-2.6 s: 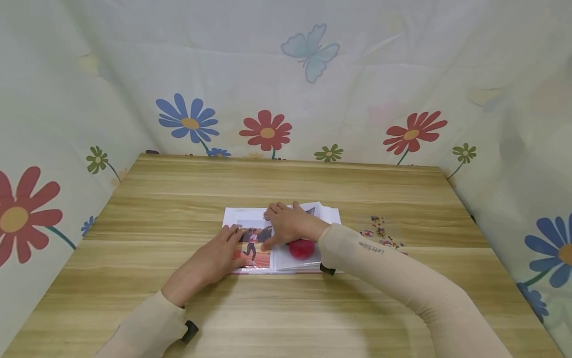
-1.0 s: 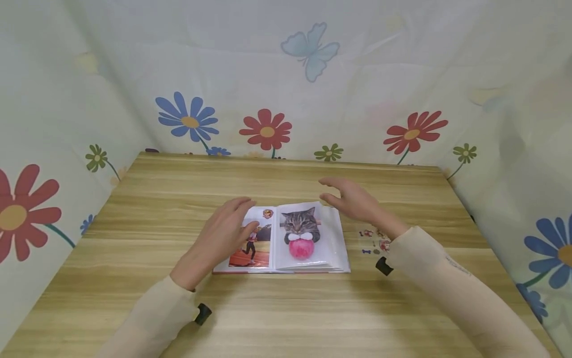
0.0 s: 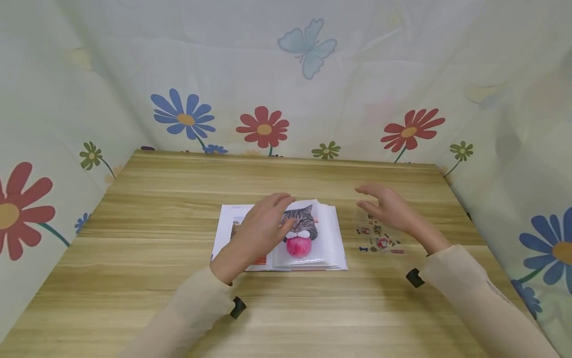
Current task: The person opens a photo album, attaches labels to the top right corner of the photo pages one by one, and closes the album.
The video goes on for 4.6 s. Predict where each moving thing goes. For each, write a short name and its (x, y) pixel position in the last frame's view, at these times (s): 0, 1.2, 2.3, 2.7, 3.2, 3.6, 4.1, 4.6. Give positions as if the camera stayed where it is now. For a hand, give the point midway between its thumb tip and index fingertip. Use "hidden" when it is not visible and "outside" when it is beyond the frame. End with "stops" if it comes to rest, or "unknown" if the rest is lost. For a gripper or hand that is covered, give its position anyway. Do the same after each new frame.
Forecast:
left hand: (289, 210) (349, 223) (353, 232) (351, 232) (350, 234) stops
right hand: (349, 196) (371, 216) (361, 226) (360, 228) stops

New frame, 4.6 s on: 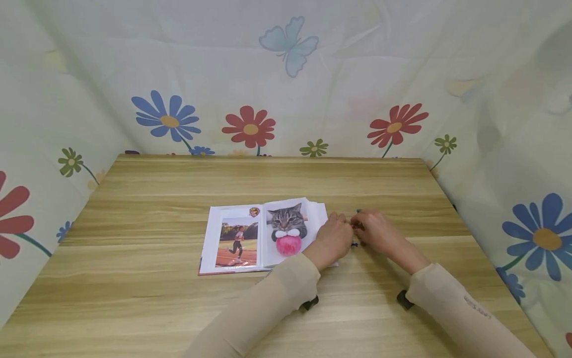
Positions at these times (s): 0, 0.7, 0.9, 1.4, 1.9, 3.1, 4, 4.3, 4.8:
small red cartoon sticker: (353, 226) (353, 226) (354, 226) (358, 226) (363, 226) (360, 219) (335, 209) (322, 207) (311, 201)
left hand: (339, 234) (339, 235) (339, 232) (339, 232) (340, 236) (312, 221) (270, 225) (275, 230) (276, 231)
right hand: (345, 225) (347, 225) (347, 224) (351, 225) (357, 226) (353, 215) (327, 206) (315, 203) (303, 197)

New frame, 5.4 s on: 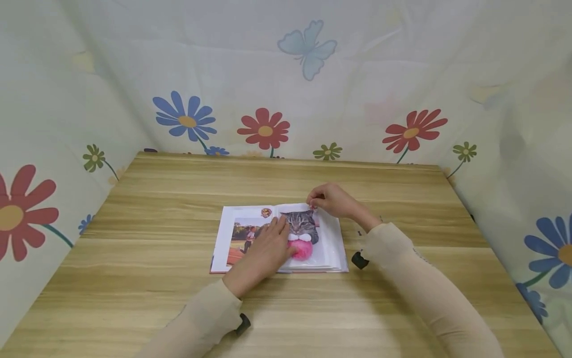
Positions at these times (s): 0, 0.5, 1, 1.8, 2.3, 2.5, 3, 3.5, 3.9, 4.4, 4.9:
right hand: (304, 202) (302, 204) (303, 206) (309, 197) (307, 216) (303, 223) (301, 225) (300, 219) (302, 214) (305, 209) (305, 217)

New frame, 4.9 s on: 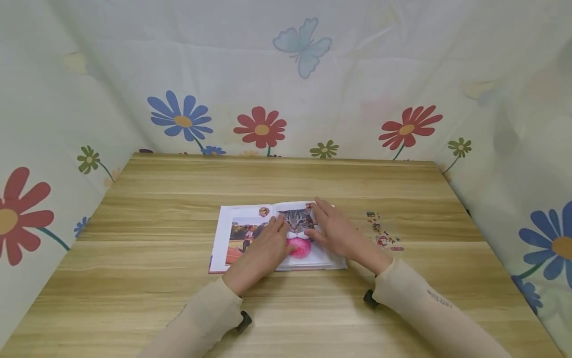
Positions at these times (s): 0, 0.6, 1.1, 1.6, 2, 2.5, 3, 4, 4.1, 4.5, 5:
right hand: (303, 215) (297, 225) (296, 222) (298, 213) (298, 209) (302, 210) (298, 226) (298, 216) (298, 215) stops

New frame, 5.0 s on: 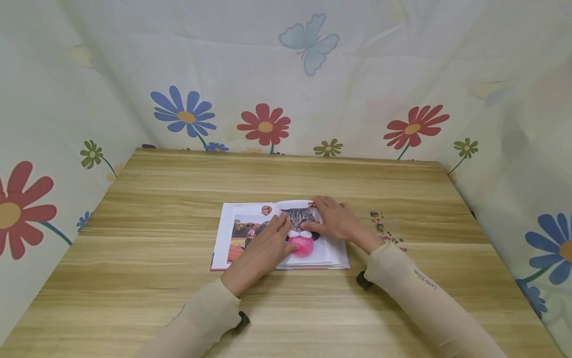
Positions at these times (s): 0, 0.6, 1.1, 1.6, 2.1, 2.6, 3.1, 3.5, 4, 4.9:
left hand: (289, 232) (288, 232) (288, 232) (288, 232) (303, 241) (307, 247) (308, 245) (306, 237) (288, 224) (247, 226)
right hand: (301, 209) (302, 215) (303, 211) (304, 209) (309, 202) (314, 201) (315, 200) (312, 200) (309, 206) (308, 209)

